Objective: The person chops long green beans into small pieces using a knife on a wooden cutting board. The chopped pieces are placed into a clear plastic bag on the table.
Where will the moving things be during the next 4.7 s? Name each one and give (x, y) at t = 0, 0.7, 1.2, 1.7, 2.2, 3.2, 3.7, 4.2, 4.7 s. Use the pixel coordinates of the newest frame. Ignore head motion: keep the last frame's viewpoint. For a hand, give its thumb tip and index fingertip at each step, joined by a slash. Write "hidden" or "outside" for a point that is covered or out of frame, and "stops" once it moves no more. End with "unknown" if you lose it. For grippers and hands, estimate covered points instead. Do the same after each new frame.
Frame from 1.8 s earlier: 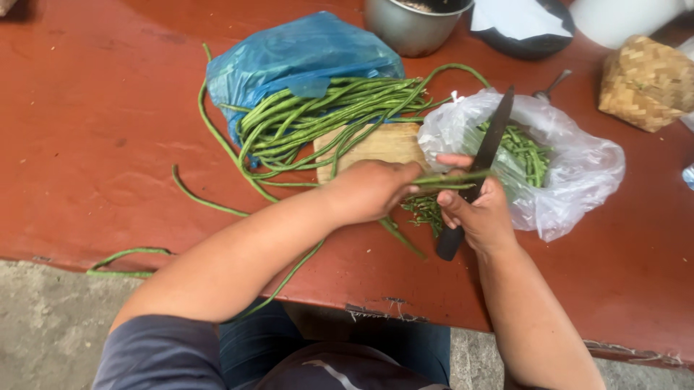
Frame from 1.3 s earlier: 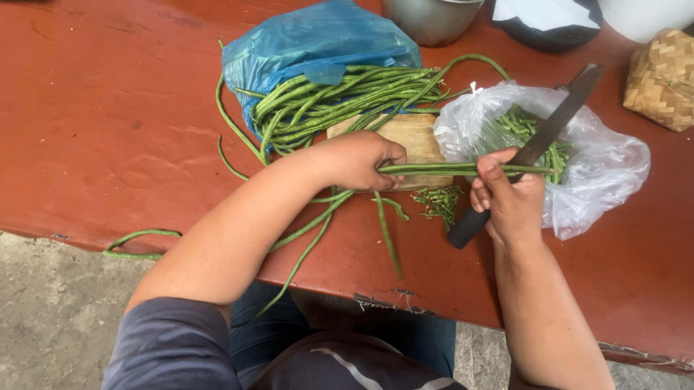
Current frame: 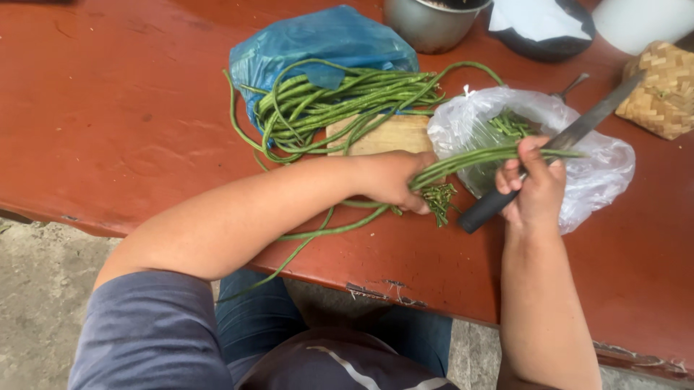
black-handled kitchen knife: (555, 148) (528, 149) (505, 143) (501, 132) (510, 143) (525, 141) (500, 138) (505, 145) (453, 152)
small bunch of long green beans: (423, 179) (365, 170) (364, 172) (378, 157) (378, 167) (384, 177) (373, 177) (365, 180) (367, 168)
left hand: (431, 208)/(434, 171) (305, 164)/(304, 115) (441, 153)/(440, 145) (425, 147)/(424, 145) (428, 150)/(423, 148) (428, 155)/(433, 171) (433, 157)/(426, 174) (424, 151)/(434, 175) (429, 150)/(421, 154)
right hand: (530, 143)/(531, 146) (494, 145)/(497, 148) (468, 147)/(475, 140) (455, 149)/(484, 125) (463, 144)/(467, 139) (469, 150)/(472, 145) (437, 163)/(447, 140) (448, 157)/(456, 149) (466, 147)/(449, 119)

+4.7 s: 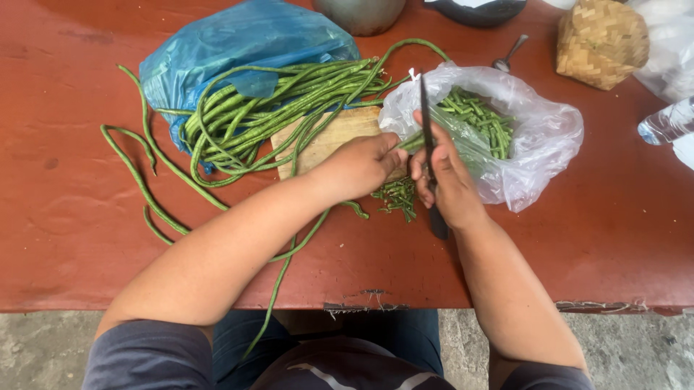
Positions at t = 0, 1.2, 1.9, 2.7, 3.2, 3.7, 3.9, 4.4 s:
black-handled kitchen knife: (430, 155) (421, 154) (408, 166) (467, 134) (457, 156) (433, 151) (444, 147) (496, 104)
small bunch of long green beans: (342, 182) (347, 195) (306, 185) (347, 180) (349, 173) (357, 173) (368, 170) (397, 134)
left hand: (404, 153)/(395, 156) (402, 183)/(409, 169) (361, 186)/(368, 184) (404, 168)/(393, 156) (402, 150)/(393, 150) (414, 149)/(407, 152) (425, 147)/(420, 148) (475, 95)/(473, 89)
right hand: (445, 150)/(419, 118) (432, 141)/(410, 156) (411, 154)/(393, 164) (431, 145)/(431, 148) (480, 154)/(446, 107) (442, 152)/(427, 117) (458, 149)/(441, 118) (512, 94)/(495, 70)

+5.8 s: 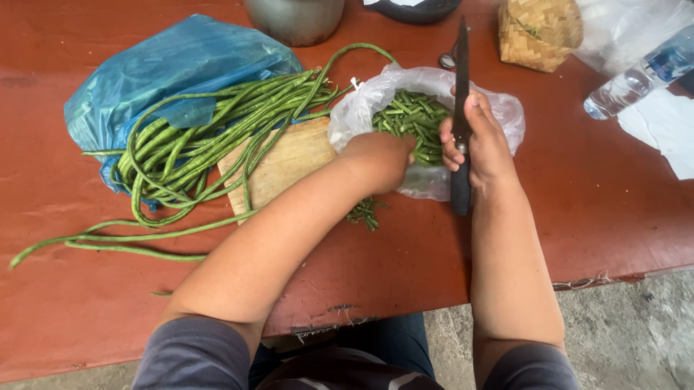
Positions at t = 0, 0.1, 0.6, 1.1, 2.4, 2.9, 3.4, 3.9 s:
black-handled kitchen knife: (461, 117) (465, 117) (456, 117) (485, 111) (420, 128) (428, 125) (446, 121) (474, 110)
small bunch of long green beans: (352, 179) (352, 179) (360, 168) (361, 150) (355, 162) (368, 166) (384, 169) (384, 162)
left hand: (399, 165)/(403, 154) (391, 175)/(393, 166) (418, 149)/(407, 137) (409, 124)/(400, 126) (405, 121)/(405, 129) (418, 135)/(414, 142) (429, 146)/(432, 143) (420, 145)/(409, 147)
right hand: (476, 97)/(455, 94) (483, 92)/(455, 90) (425, 124)/(427, 131) (517, 105)/(476, 85) (429, 122)/(420, 102) (438, 116)/(432, 120) (455, 102)/(450, 109) (450, 109)/(449, 114)

